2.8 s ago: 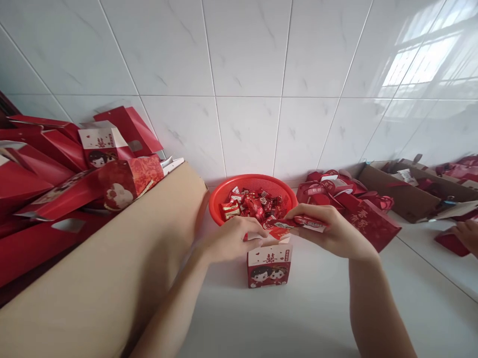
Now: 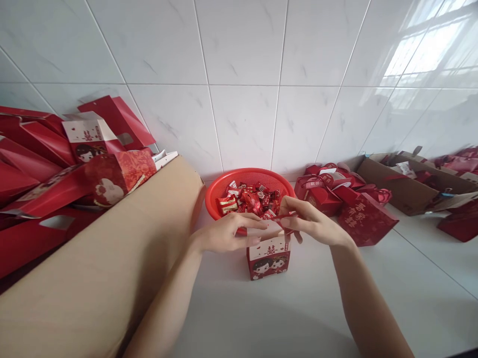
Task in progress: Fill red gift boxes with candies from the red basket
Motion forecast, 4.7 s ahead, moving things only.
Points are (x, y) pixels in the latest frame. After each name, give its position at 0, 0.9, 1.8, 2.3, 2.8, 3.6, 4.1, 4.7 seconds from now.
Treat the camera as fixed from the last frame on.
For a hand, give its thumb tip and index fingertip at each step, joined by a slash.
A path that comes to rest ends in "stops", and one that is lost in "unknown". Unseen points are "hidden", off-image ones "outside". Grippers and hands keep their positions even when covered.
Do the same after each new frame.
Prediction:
red and white gift box with cartoon couple: (269, 256) (268, 255) (268, 254) (269, 253) (270, 241) stops
left hand: (262, 244)/(271, 229) (260, 253)/(266, 218) (260, 251)/(269, 223) (260, 252)/(271, 228) (253, 210)/(257, 190) (252, 210)/(264, 214) (261, 209)/(263, 207) (260, 208)/(265, 208)
right hand: (280, 220)/(286, 220) (274, 225)/(268, 222) (274, 225)/(271, 227) (280, 234)/(279, 216) (284, 215)/(283, 218) (281, 213)/(283, 219) (277, 213)/(284, 217) (282, 209)/(284, 218)

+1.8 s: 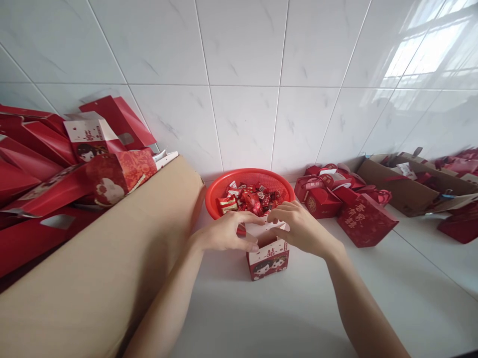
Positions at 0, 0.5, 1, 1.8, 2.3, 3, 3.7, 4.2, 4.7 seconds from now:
red and white gift box with cartoon couple: (268, 255) (268, 254) (269, 242) (273, 241) (272, 240) (274, 241) (446, 207) (427, 212) (412, 216)
left hand: (260, 251)/(269, 223) (260, 252)/(270, 229) (252, 211)/(257, 191) (252, 210)/(264, 214) (260, 209)/(262, 207) (260, 209)/(265, 208) (316, 299)/(324, 301) (315, 327)/(328, 330) (302, 324)/(315, 324)
right hand: (273, 225)/(270, 228) (280, 234)/(279, 217) (284, 215)/(283, 219) (281, 214)/(283, 220) (276, 214)/(283, 218) (281, 209)/(283, 219) outside unknown

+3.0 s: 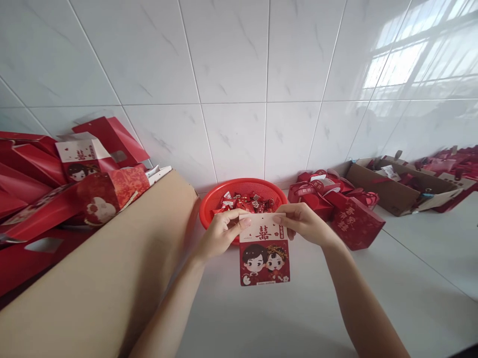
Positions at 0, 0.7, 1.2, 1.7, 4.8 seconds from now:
red and white gift box with cartoon couple: (264, 250) (422, 205) (408, 211) (396, 216) (404, 205)
left hand: (253, 218)/(258, 218) (313, 308)/(322, 309) (315, 338)/(328, 340) (302, 336)/(315, 335) unknown
right hand: (272, 218)/(276, 227) (462, 203)/(453, 205) unknown

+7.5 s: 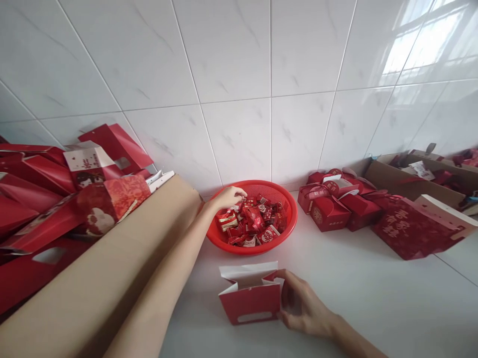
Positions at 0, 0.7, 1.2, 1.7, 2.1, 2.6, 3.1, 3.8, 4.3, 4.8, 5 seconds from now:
bunch of assorted red wrapped candies: hidden hidden hidden hidden hidden hidden (247, 211) (305, 244) (304, 253) stops
left hand: (241, 198)/(247, 197) (237, 211)/(234, 208) (242, 208)/(242, 206) (241, 219)/(245, 205) (238, 212)/(238, 203) (231, 215)/(239, 208) (246, 207)/(246, 200) (280, 213)/(283, 213) (250, 220)/(247, 215) (256, 212)/(265, 205) (256, 215)/(261, 208)
right hand: (278, 318)/(268, 282) (289, 306)/(270, 281) (287, 295)/(270, 281) (284, 299)/(268, 281) (283, 301)/(269, 285) (282, 303)/(269, 286) (288, 278)/(277, 273) (303, 244)/(307, 254) (299, 251)/(302, 252) (303, 251)/(300, 249) (302, 251)/(298, 250)

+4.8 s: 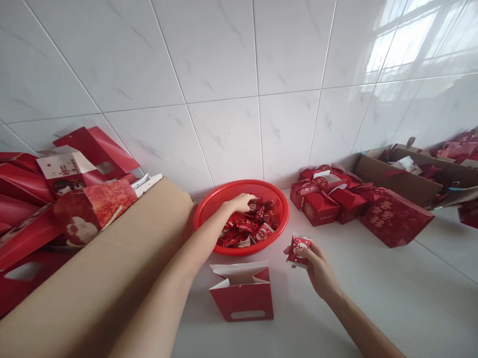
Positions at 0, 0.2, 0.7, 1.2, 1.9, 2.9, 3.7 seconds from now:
left hand: (250, 212)/(258, 204) (249, 214)/(255, 208) (262, 197)/(261, 200) (284, 240)/(303, 239) (285, 220)/(291, 215) (242, 206)/(244, 204) (251, 203)/(251, 206)
right hand: (295, 247)/(292, 246) (294, 247)/(291, 247) (295, 241)/(291, 244) (298, 241)/(291, 237) (297, 242)/(296, 244) (293, 251)/(290, 241) (295, 256)/(289, 236)

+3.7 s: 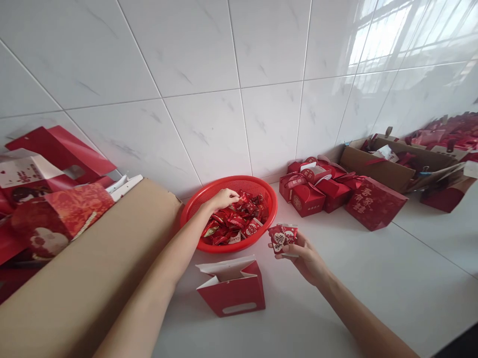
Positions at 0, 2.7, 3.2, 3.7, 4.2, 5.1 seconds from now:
bunch of assorted red wrapped candies: (283, 240) (286, 237) (286, 238) (278, 221) (256, 213) (250, 214)
right hand: (282, 248)/(277, 229) (285, 237)/(282, 230) (285, 238)/(282, 230) (270, 224)/(272, 211) (242, 219)/(248, 206) (237, 220)/(246, 203)

